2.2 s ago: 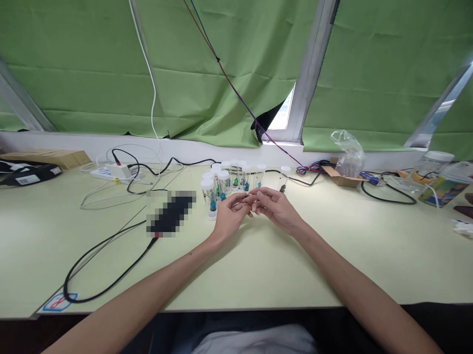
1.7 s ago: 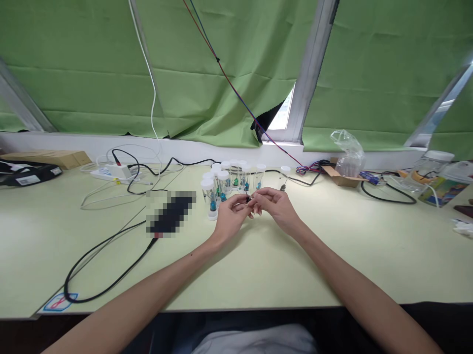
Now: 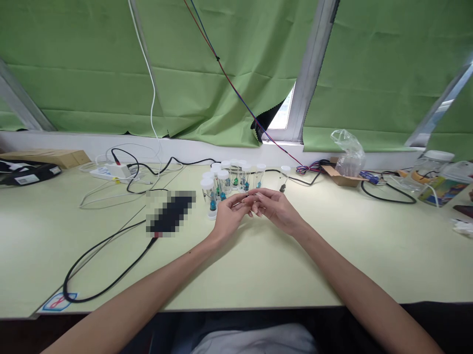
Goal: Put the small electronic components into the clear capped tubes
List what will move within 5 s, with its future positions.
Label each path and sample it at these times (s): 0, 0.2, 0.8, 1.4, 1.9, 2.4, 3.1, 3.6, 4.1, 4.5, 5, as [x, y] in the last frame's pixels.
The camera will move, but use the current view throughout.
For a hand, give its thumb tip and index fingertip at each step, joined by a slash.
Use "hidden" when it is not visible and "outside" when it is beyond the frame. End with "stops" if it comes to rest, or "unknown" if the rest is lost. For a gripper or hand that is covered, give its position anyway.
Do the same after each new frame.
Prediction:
right hand: [259, 195]/[250, 194] [258, 197]/[249, 194] [255, 197]/[253, 199] [259, 190]/[255, 201] [260, 192]/[251, 199] [260, 193]/[248, 198] [256, 200]/[247, 197] [253, 201]/[251, 200] stops

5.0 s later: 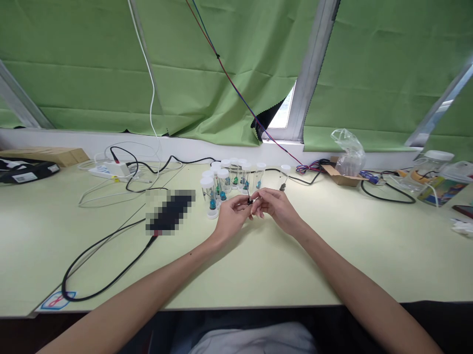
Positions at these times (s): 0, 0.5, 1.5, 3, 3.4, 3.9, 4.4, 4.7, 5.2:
left hand: [256, 205]/[257, 201] [257, 205]/[257, 201] [258, 206]/[257, 203] [256, 207]/[259, 210] stops

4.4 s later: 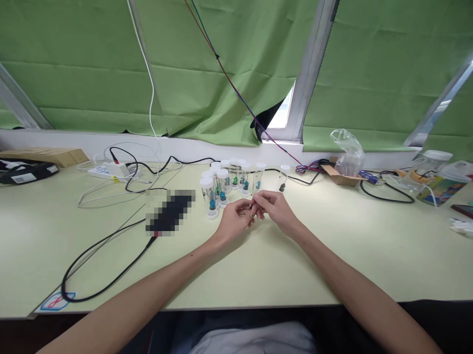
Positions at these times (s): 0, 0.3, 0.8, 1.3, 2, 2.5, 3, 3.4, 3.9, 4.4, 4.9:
thin metal pin tool: hidden hidden hidden [255, 199] [257, 200] [254, 215] stops
small black screw-in piece: hidden hidden hidden hidden hidden hidden hidden hidden [274, 206] [269, 206] [255, 206]
left hand: [258, 210]/[260, 213] [258, 209]/[259, 214] [260, 207]/[260, 213] [255, 202]/[252, 200] [257, 203]/[252, 201] [255, 203]/[250, 200] [255, 202]/[250, 201] [256, 204]/[252, 202] [257, 205]/[253, 206] [251, 205]/[252, 208] [249, 205]/[249, 206]
right hand: [253, 195]/[252, 205] [253, 195]/[252, 206] [253, 195]/[253, 205] [258, 191]/[257, 201] [259, 199]/[261, 209] [258, 218]/[257, 223] [258, 216]/[253, 220] [272, 199]/[267, 199] [273, 208]/[270, 207] [272, 207]/[266, 204] [257, 210]/[254, 205]

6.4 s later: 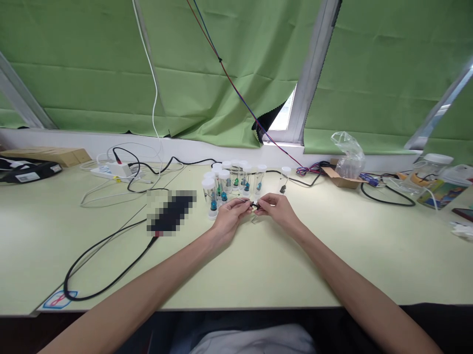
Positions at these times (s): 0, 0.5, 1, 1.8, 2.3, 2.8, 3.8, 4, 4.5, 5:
left hand: [252, 203]/[250, 201] [249, 201]/[248, 202] [251, 203]/[249, 201] [241, 195]/[247, 199] stops

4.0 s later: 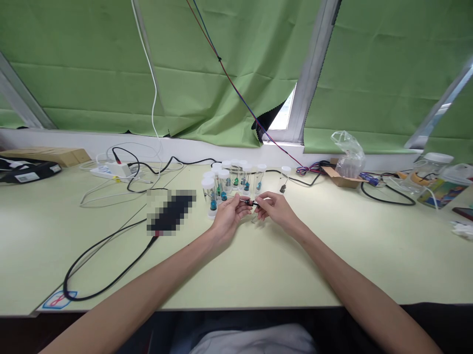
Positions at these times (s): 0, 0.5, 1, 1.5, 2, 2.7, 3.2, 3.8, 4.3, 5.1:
left hand: [240, 194]/[248, 199] [238, 194]/[246, 198] [239, 194]/[247, 199] [238, 194]/[246, 198] [240, 193]/[248, 199] [247, 194]/[249, 199] [253, 201]/[251, 200] stops

